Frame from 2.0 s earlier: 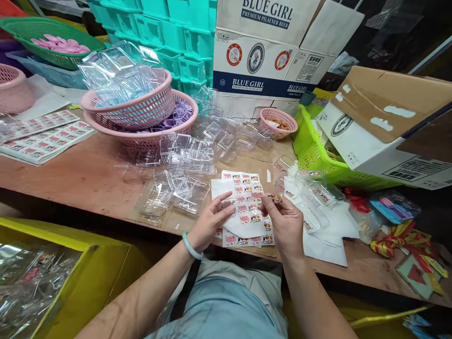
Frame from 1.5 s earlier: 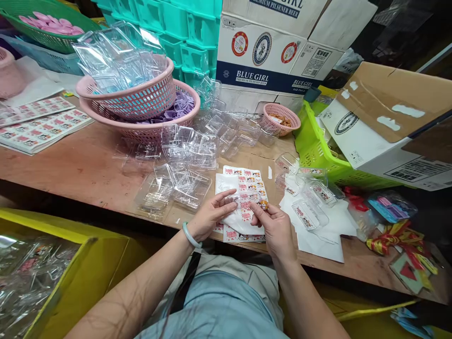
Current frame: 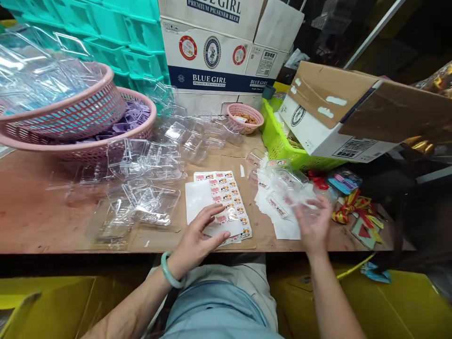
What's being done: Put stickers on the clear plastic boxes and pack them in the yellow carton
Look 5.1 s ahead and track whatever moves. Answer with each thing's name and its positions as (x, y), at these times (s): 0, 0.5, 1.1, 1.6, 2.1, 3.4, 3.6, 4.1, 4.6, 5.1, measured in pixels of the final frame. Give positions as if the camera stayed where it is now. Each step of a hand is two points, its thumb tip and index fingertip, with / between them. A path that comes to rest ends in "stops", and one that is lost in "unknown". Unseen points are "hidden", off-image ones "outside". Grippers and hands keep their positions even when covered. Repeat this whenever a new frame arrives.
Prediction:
white sticker sheet: (213, 209) (209, 212) (204, 211) (206, 209) (210, 204) (210, 205) (211, 211) stops
clear plastic box: (305, 200) (315, 213) stops
cartoon sticker: (305, 202) (310, 215) stops
clear plastic box: hidden hidden hidden hidden (228, 135) (215, 130) (221, 156) (215, 192) (199, 194) (210, 203)
cartoon sticker: hidden hidden hidden (220, 229) (258, 195) (221, 110) (250, 135) (248, 170) (250, 166) (238, 180)
left hand: (227, 233)/(228, 211) (198, 234)/(184, 213) (217, 226)/(219, 216) (220, 221)/(224, 215) (208, 219)/(218, 222) (215, 200)/(220, 198) (210, 180)/(210, 171) (211, 193)/(198, 181) (198, 191)/(196, 184) (206, 197)/(210, 188)
right hand: (294, 209)/(313, 198) (225, 242)/(219, 225) (221, 235)/(218, 224) (224, 229)/(221, 220) (267, 194)/(264, 193) (225, 131)/(220, 113) (233, 153)/(243, 147) (233, 194)/(252, 172) (240, 184)/(255, 162) (229, 199)/(228, 182)

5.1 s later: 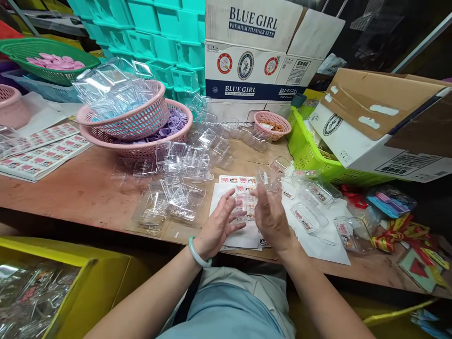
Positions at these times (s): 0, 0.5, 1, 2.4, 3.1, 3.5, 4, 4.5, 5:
clear plastic box: (240, 205) (234, 213) (231, 213) (343, 215) stops
cartoon sticker: (271, 186) (245, 209) (236, 213) (342, 218) stops
left hand: (235, 199)/(237, 192) (224, 204)/(228, 200) (224, 204)/(229, 202) (237, 224)/(231, 202) (239, 220)/(238, 208) (244, 215)/(244, 208) (248, 215)/(245, 207) (249, 216)/(247, 206) (254, 212)/(249, 202)
right hand: (255, 205)/(258, 187) (250, 208)/(249, 215) (240, 212)/(239, 220) (314, 213)/(340, 204) (241, 232)/(246, 215) (250, 224)/(247, 215) (250, 220)/(246, 213) (253, 219)/(250, 214) (253, 217)/(248, 210)

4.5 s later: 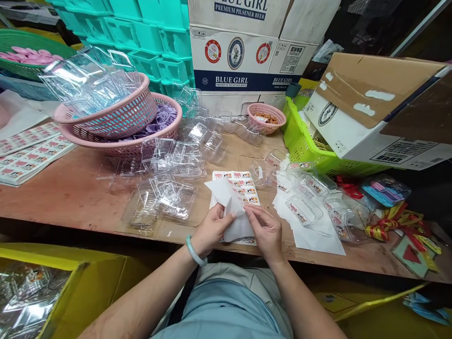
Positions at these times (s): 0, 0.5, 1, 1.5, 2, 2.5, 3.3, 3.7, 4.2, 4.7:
bunch of clear plastic boxes: (160, 202) (160, 202) (160, 202) (160, 202) (141, 205) (60, 195) (53, 177) (31, 183) (42, 179) (42, 179)
clear plastic box: hidden hidden hidden hidden (191, 163) (191, 163) (191, 163) (168, 179) (101, 185) (105, 178)
clear plastic box: hidden hidden hidden hidden hidden hidden hidden hidden (187, 141) (179, 159)
left hand: (241, 212)/(240, 201) (246, 207)/(243, 197) (244, 206)/(241, 196) (207, 224)/(197, 202) (124, 220)/(107, 199) (27, 220)/outside outside (40, 193)/outside (134, 189)/(108, 167) (148, 202)/(116, 180)
right hand: (247, 214)/(243, 209) (247, 212)/(242, 206) (249, 208)/(245, 205) (228, 206)/(226, 191) (156, 226)/(147, 186) (52, 231)/(53, 185) (80, 203)/(85, 167) (168, 188)/(152, 166) (176, 158)/(187, 124) (184, 174)/(181, 143)

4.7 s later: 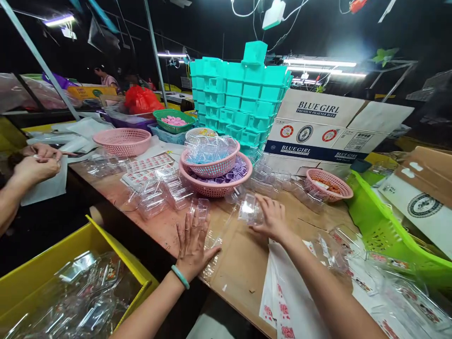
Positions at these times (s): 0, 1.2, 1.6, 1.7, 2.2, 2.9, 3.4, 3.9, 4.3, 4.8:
white sticker sheet: (300, 287) (313, 302) (305, 292) (303, 290) (297, 282) (301, 276) (304, 261) stops
clear plastic box: (331, 252) (331, 252) (331, 252) (331, 252) (331, 252) (331, 252) (331, 252) (331, 252) (333, 247) (303, 270)
cartoon sticker: hidden hidden hidden hidden hidden (309, 291) (378, 293) (342, 290) (356, 239) (343, 257)
clear plastic box: (200, 212) (209, 219) stops
clear plastic box: (249, 209) (235, 225) stops
left hand: (218, 243)/(209, 216) (268, 223)/(262, 197) (232, 169)/(222, 147) (244, 179)/(232, 157) (299, 288)/(301, 287) (308, 298)/(306, 288) (291, 277)/(275, 245) (333, 283)/(333, 283) (321, 307)/(317, 285) (294, 256)/(295, 253)
right hand: (250, 225)/(254, 196) outside/(310, 306) outside/(301, 298) outside/(301, 298) outside/(304, 299) (311, 298)/(307, 287) (389, 298)/(378, 292) (347, 291)/(337, 277) (340, 242)/(340, 224) (317, 288)/(319, 267)

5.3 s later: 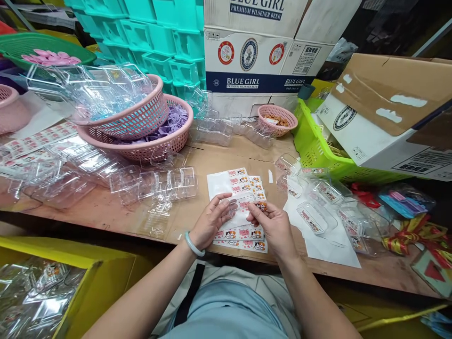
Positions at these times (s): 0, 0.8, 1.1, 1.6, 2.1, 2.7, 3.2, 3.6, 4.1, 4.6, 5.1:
white sticker sheet: (229, 196) (229, 196) (229, 196) (229, 196) (229, 196) (232, 199) (233, 203) (230, 208) (228, 211) (231, 213) (232, 214)
clear plastic box: (239, 204) (236, 206) (236, 207) (244, 202) (354, 204) (368, 220) stops
cartoon sticker: (254, 206) (245, 207) (245, 207) (248, 201) (354, 206) hidden hidden hidden hidden hidden hidden
clear plastic box: (260, 136) (260, 136) (260, 136) (260, 136) (260, 136) (260, 136) (248, 141) (250, 151) stops
left hand: (228, 200)/(232, 195) (227, 199)/(231, 195) (229, 202)/(231, 195) (240, 210)/(235, 195) (226, 206)/(224, 192) (242, 234)/(241, 207) (220, 213)/(206, 189) (225, 206)/(224, 203) (226, 207)/(228, 205) (232, 208)/(237, 203) (232, 206)/(235, 204)
right hand: (249, 205)/(249, 210) (241, 206)/(241, 210) (240, 205)/(241, 212) (250, 207)/(269, 186) (334, 204)/(364, 198) (257, 149)/(268, 131) (250, 152)/(256, 134) (230, 217)/(235, 192) (232, 216)/(234, 199) (238, 216)/(239, 200) (239, 215)/(240, 202)

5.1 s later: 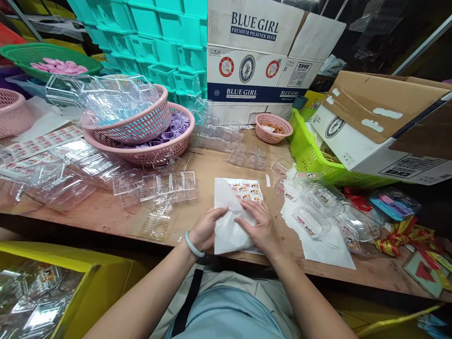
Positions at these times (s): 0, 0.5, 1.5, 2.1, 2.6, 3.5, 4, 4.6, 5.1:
white sticker sheet: (232, 216) (231, 217) (238, 215) (239, 228) (237, 212) stops
clear plastic box: (249, 156) (249, 156) (249, 156) (249, 156) (251, 158) (231, 157) (237, 201) stops
cartoon sticker: hidden hidden (254, 202) (247, 197) (275, 146) (256, 158) (256, 199) (243, 212) (243, 211)
left hand: (231, 208)/(234, 206) (230, 205)/(235, 204) (233, 207)/(235, 204) (243, 199)/(245, 199) (249, 229)/(250, 204) (224, 163)/(214, 154) (229, 200)/(230, 195) (229, 204)/(232, 195) (229, 204)/(233, 196)
right hand: (238, 217)/(239, 204) (240, 217)/(239, 209) (259, 200)/(257, 200) (244, 214)/(255, 192) (259, 168)/(267, 139) (241, 179)/(259, 148) (254, 196)/(252, 196) (234, 210)/(237, 216) (232, 209)/(238, 218)

